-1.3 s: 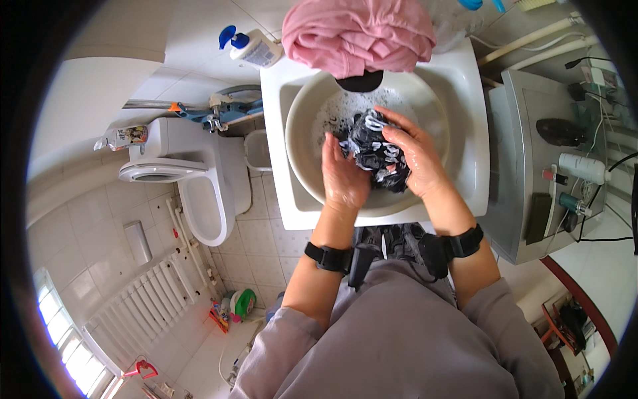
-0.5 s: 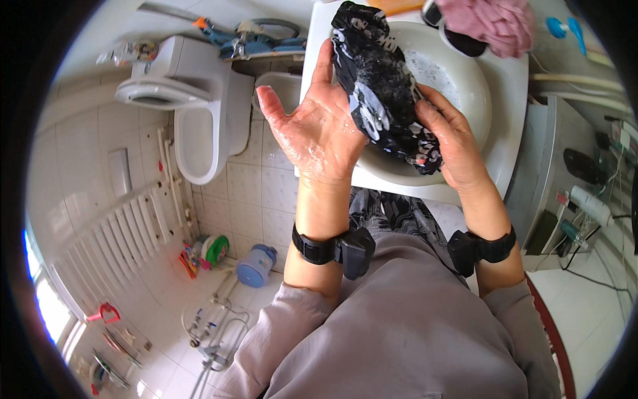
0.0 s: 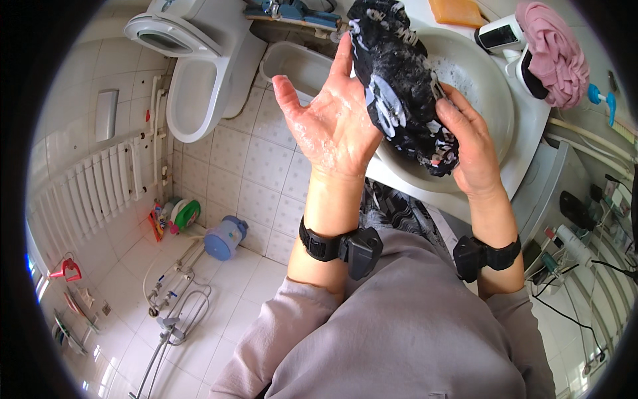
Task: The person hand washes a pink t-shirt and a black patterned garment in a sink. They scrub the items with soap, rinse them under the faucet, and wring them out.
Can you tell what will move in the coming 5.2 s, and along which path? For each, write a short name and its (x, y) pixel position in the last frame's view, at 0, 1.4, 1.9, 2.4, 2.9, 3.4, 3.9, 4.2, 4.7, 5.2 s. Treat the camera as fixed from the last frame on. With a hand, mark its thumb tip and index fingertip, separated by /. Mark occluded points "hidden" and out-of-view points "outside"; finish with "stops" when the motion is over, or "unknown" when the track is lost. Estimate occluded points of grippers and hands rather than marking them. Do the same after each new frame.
black patterned garment: (399, 85) (438, 126) (418, 110) (427, 120) (410, 107) (413, 116) (419, 127) (413, 112) (422, 109) (425, 118)
left hand: (275, 71)/(358, 29) (436, 79)/(444, 89) (425, 84)/(426, 88) (424, 93)/(432, 88) (406, 123)/(392, 93) (409, 79)/(397, 81) (405, 70)/(414, 77) (399, 59)/(391, 63) (410, 45)/(422, 69) (423, 62)/(420, 68)
right hand: (442, 103)/(424, 82) (459, 89)/(458, 95) (415, 137)/(423, 123) (423, 102)/(424, 107) (420, 114)/(428, 104) (435, 106)/(433, 88) (423, 83)/(428, 86) (441, 100)/(447, 96) (423, 115)/(414, 97) (457, 86)/(455, 89)

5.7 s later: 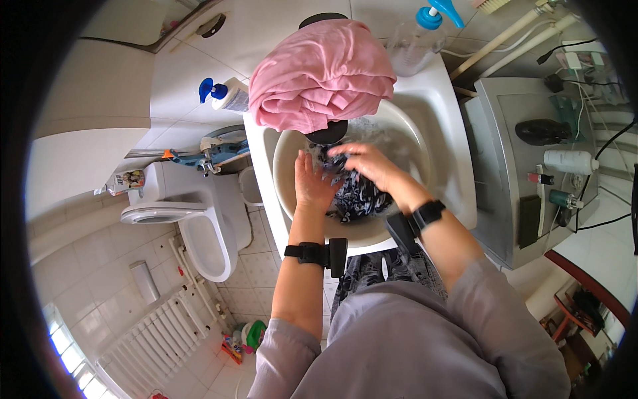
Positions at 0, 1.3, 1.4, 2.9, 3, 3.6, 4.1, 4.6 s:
left hand: (300, 152)/(314, 152) (303, 146)/(329, 146) (310, 154)/(332, 146) (336, 178)/(309, 158) (330, 169)/(311, 154) (328, 159)/(335, 154) (328, 156)/(342, 156) (329, 146)/(319, 142)
right hand: (354, 165)/(338, 155) (337, 191)/(322, 178) (316, 200)/(317, 184) (363, 179)/(357, 151) (377, 168)/(376, 145) (337, 153)/(347, 147) (335, 150)/(341, 148) (370, 131)/(378, 129)

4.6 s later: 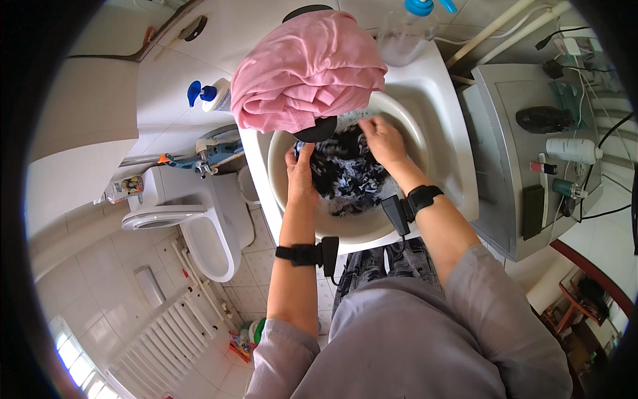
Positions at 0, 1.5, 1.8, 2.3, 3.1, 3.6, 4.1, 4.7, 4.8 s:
black patterned garment: (349, 172) (347, 180) (342, 173) (344, 175) (341, 186) (348, 176) (337, 172) (351, 188) (341, 182)
left hand: (317, 145)/(308, 141) (308, 156)/(309, 150) (299, 166)/(316, 150) (327, 176)/(308, 153) (318, 160)/(326, 155) (312, 163)/(310, 155) (307, 169)/(311, 153) (349, 197)/(338, 175) (320, 184)/(319, 166)
right hand: (358, 126)/(367, 123) (353, 153)/(346, 130) (301, 197)/(298, 179) (356, 158)/(353, 141) (324, 147)/(332, 151) (369, 150)/(364, 134) (293, 197)/(300, 188) (323, 176)/(335, 177) (329, 190)/(330, 159)

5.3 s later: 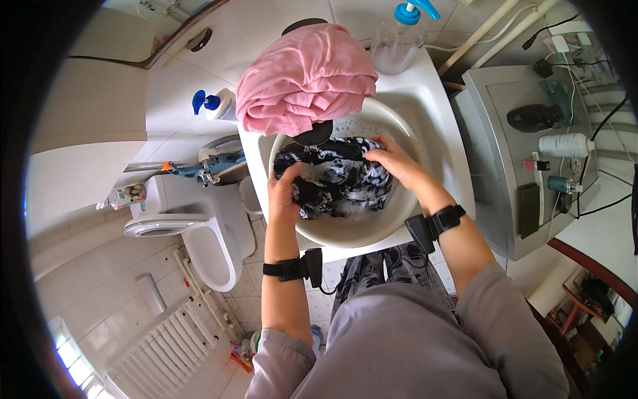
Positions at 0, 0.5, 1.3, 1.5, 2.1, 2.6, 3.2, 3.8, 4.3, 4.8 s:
black patterned garment: (336, 177) (345, 177) (343, 175) (348, 183) (357, 180) (343, 183) (351, 186) (328, 189) (337, 175) (337, 186)
left hand: (298, 164)/(292, 159) (311, 164)/(308, 157) (326, 168)/(303, 154) (322, 178)/(313, 160) (313, 171)/(322, 159) (328, 185)/(317, 158) (313, 178)/(321, 170) (327, 184)/(323, 165) (325, 175)/(301, 154) (298, 152)/(320, 149)
right hand: (367, 156)/(367, 142) (360, 154)/(351, 134) (354, 145)/(364, 141) (365, 162)/(361, 145) (308, 183)/(316, 174) (360, 169)/(357, 150) (318, 176)/(329, 167) (328, 195)/(327, 169) (357, 159)/(365, 138) (336, 189)/(322, 179)

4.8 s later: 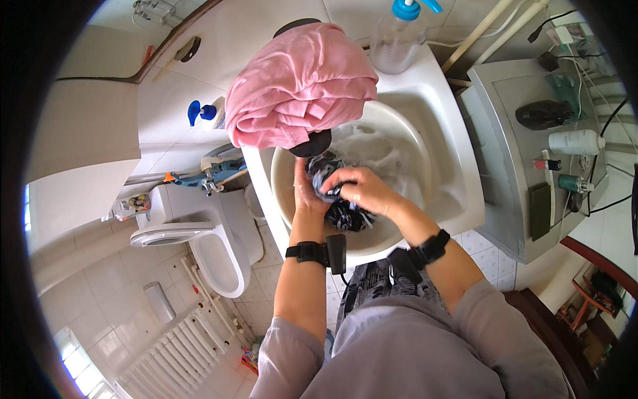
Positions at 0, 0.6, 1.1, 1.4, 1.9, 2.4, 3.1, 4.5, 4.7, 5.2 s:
black patterned garment: (341, 193) (345, 178) (341, 193) (344, 200) (347, 194) (329, 192) (349, 185) (351, 192) (350, 199) (351, 192)
left hand: (300, 158)/(322, 154) (329, 177)/(307, 155) (301, 165)/(316, 159) (321, 173)/(329, 167) (328, 183)/(320, 160) (302, 178)/(315, 170) (340, 193)/(353, 184) (320, 165)/(323, 169) (294, 158)/(317, 155) (305, 159)/(319, 154)
right hand: (340, 196)/(325, 186) (358, 149)/(370, 139) (328, 196)/(313, 185) (321, 178)/(330, 175) (371, 168)/(361, 151) (302, 200)/(309, 191) (347, 165)/(352, 141) (372, 170)/(365, 152) (342, 182)/(329, 170) (335, 146)/(343, 146)

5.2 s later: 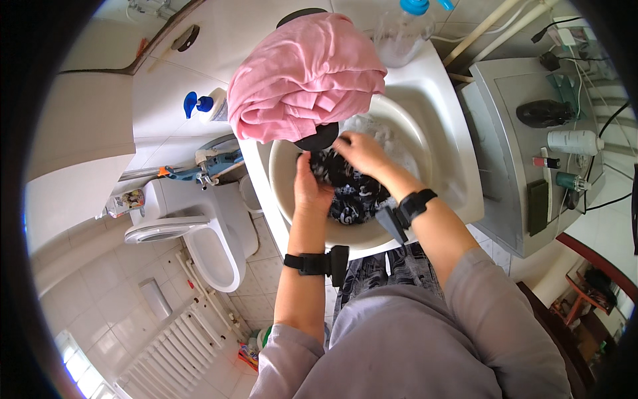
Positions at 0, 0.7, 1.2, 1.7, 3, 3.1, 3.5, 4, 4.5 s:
black patterned garment: (349, 186) (338, 176) (357, 191) (324, 178) (349, 181) (339, 178) (345, 189) (343, 190) (340, 175)
left hand: (302, 152)/(317, 147) (287, 152)/(313, 140) (341, 194)/(325, 172) (285, 153)/(284, 146) (323, 160)/(311, 149) (325, 172)/(301, 153) (301, 153)/(320, 150) (319, 163)/(323, 156) (292, 154)/(306, 142)
right hand: (333, 139)/(341, 140) (314, 202)/(304, 190) (341, 159)/(361, 168) (351, 180)/(353, 164) (354, 138)/(363, 127) (352, 159)/(363, 140) (343, 172)/(326, 158) (326, 152)/(336, 154) (357, 142)/(358, 151)

